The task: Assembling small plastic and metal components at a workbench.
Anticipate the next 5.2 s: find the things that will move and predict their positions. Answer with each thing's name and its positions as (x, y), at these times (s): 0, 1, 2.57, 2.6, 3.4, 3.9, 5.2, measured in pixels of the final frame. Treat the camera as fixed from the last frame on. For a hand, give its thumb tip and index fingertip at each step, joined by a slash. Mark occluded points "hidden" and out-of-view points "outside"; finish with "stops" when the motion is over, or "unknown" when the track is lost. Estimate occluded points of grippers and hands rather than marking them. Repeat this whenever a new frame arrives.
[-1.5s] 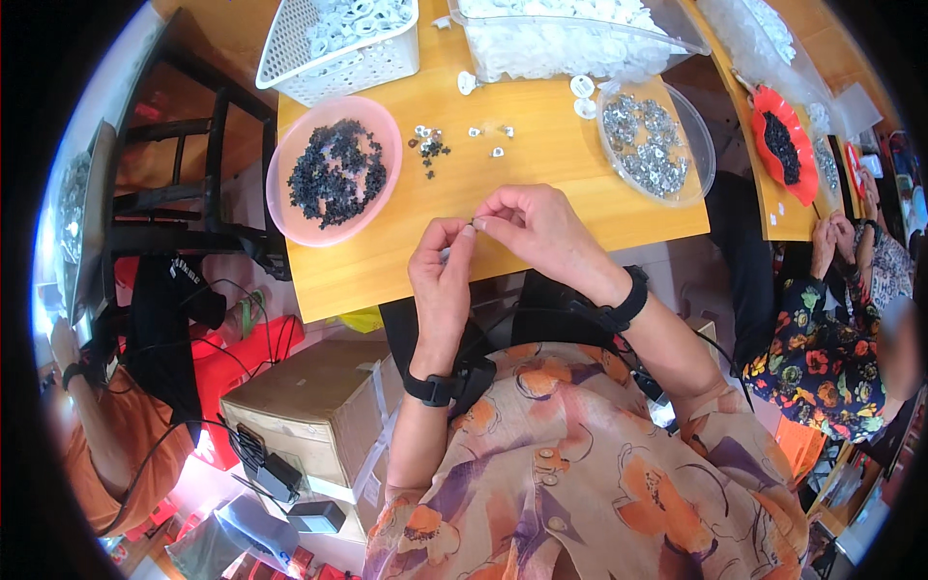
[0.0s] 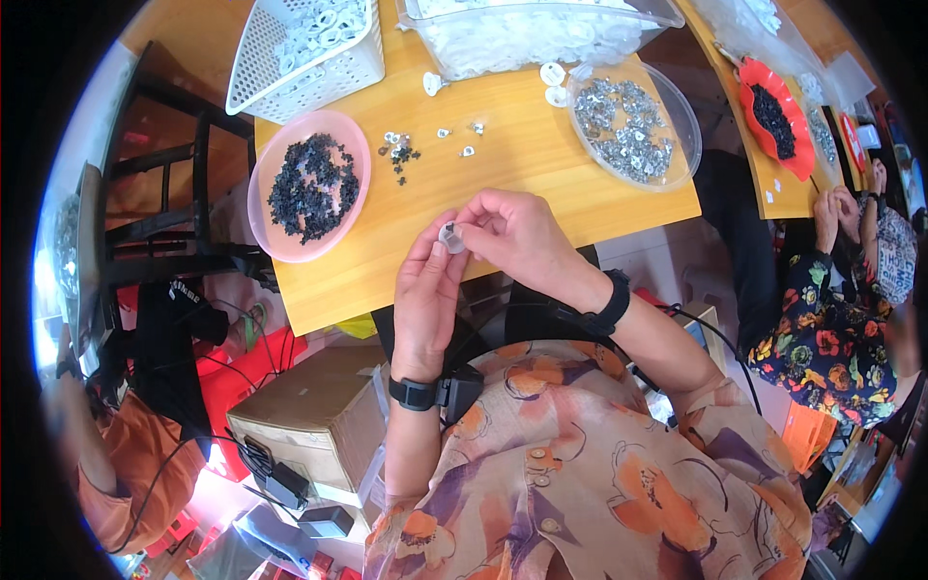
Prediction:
white round plastic cap: (432, 84) (432, 84) (432, 84) (432, 84) (424, 88) (442, 122) (462, 220)
left hand: (439, 242)/(447, 213) (448, 246)/(443, 224) (453, 237)/(454, 222) (447, 232)/(449, 218) (423, 96)/(407, 74) (428, 117)/(426, 123) (443, 230)/(451, 212)
right hand: (460, 231)/(463, 228) (457, 231)/(465, 233) (502, 220)/(499, 216) (513, 215)/(510, 212) (521, 218)/(518, 216) (523, 222)/(520, 220) (481, 222)/(480, 233)

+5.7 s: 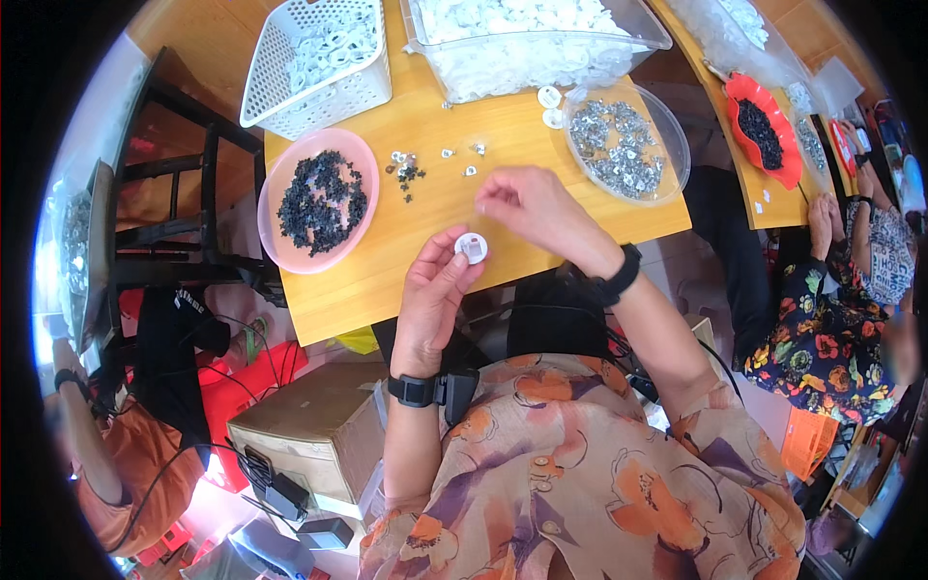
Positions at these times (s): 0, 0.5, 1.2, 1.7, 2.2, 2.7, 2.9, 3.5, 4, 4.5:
small square metal plate: (470, 171) (468, 173) (457, 230) (458, 228) (467, 239) (469, 239) hidden hidden hidden hidden
left hand: (460, 253)/(464, 230) (449, 249)/(457, 225) (454, 237)/(458, 235) (456, 239)/(458, 234) (476, 249)/(446, 219) (475, 252)/(451, 223) (476, 252)/(454, 224) (468, 246)/(463, 219) (454, 239)/(462, 222) (453, 246)/(453, 219)
right hand: (488, 203)/(489, 201) (476, 171)/(479, 166) (467, 229)/(467, 228) (474, 234)/(477, 233) (486, 238)/(489, 232) (487, 247)/(485, 241) (490, 248)/(484, 244) (479, 240)/(474, 232) stops

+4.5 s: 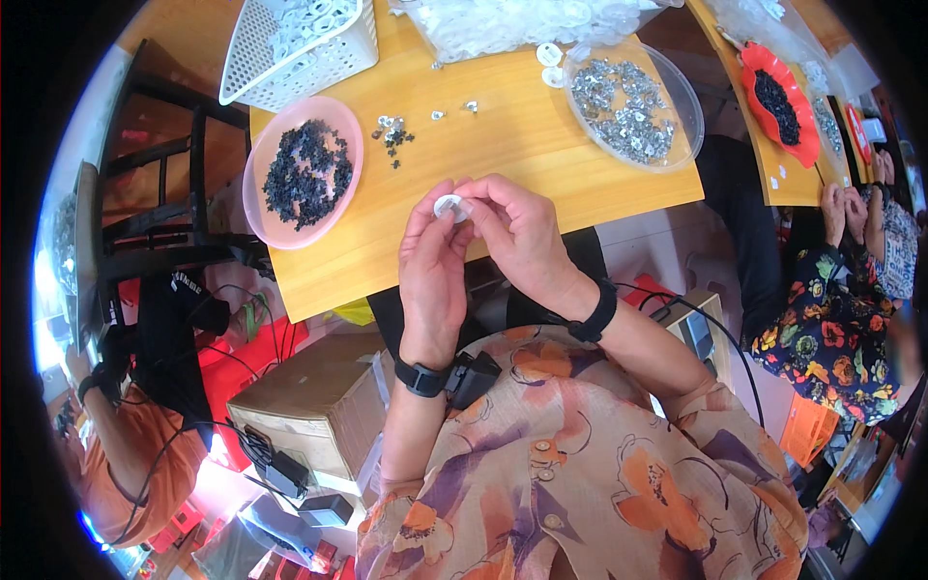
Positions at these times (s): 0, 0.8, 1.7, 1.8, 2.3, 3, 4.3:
white round plastic cap: (451, 209) (445, 210) (423, 224) (424, 227) (438, 228) (447, 228) (433, 228)
left hand: (444, 213)/(445, 184) (427, 223)/(431, 191) (398, 218)/(414, 201) (401, 214)/(418, 203) (426, 202)/(432, 200) (427, 203)/(440, 207) (414, 202)/(428, 205)
right hand: (472, 203)/(468, 199) (460, 196)/(452, 191) (432, 142)/(444, 138) (436, 144)/(447, 140) (435, 189)/(439, 194) (441, 195)/(437, 194) (507, 126)/(511, 124)

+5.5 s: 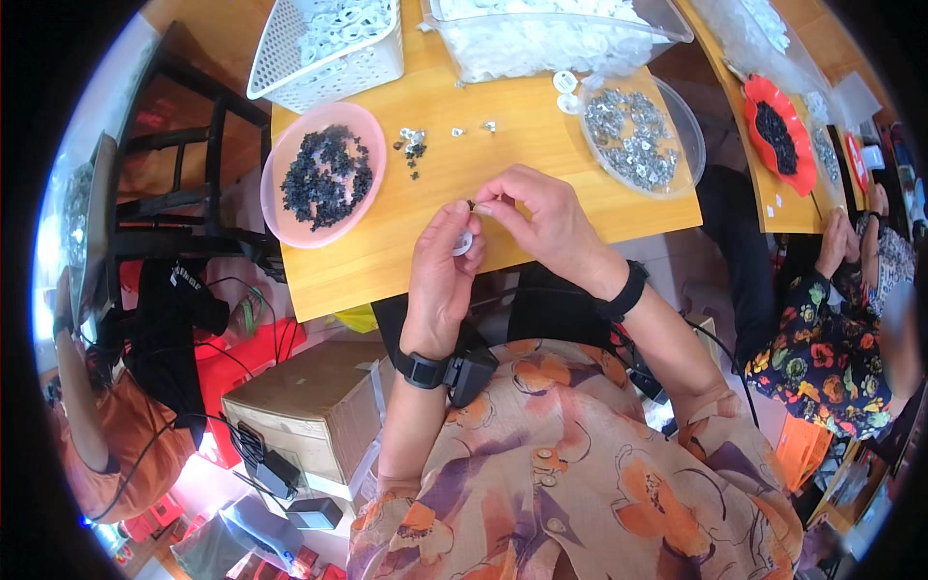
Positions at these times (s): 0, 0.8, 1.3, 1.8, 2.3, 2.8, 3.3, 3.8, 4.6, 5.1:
white round plastic cap: (463, 242) (458, 244) (463, 249) (461, 250) (462, 253) (466, 256) (453, 231) (449, 221) (461, 215) (459, 209)
small black plastic clip: (471, 204) (473, 207) (474, 207) (481, 220) (481, 224) (472, 228) (463, 233) (476, 221) (471, 217) (469, 206)
left hand: (454, 204)/(470, 215) (447, 209)/(467, 212) (460, 212)/(470, 212) (472, 220)/(480, 216) (472, 221)/(482, 221) (466, 218)/(477, 230) (430, 209)/(453, 198) (447, 215)/(448, 191) (468, 221)/(457, 194) (455, 216)/(451, 185)
right hand: (491, 206)/(492, 199) (494, 213)/(494, 208) (494, 212)/(494, 206) (499, 215)/(498, 209) (500, 226)/(496, 220) (491, 235)/(498, 229) (476, 237)/(475, 235) (486, 220)/(484, 221) (484, 215)/(479, 219) (478, 204)/(477, 210)

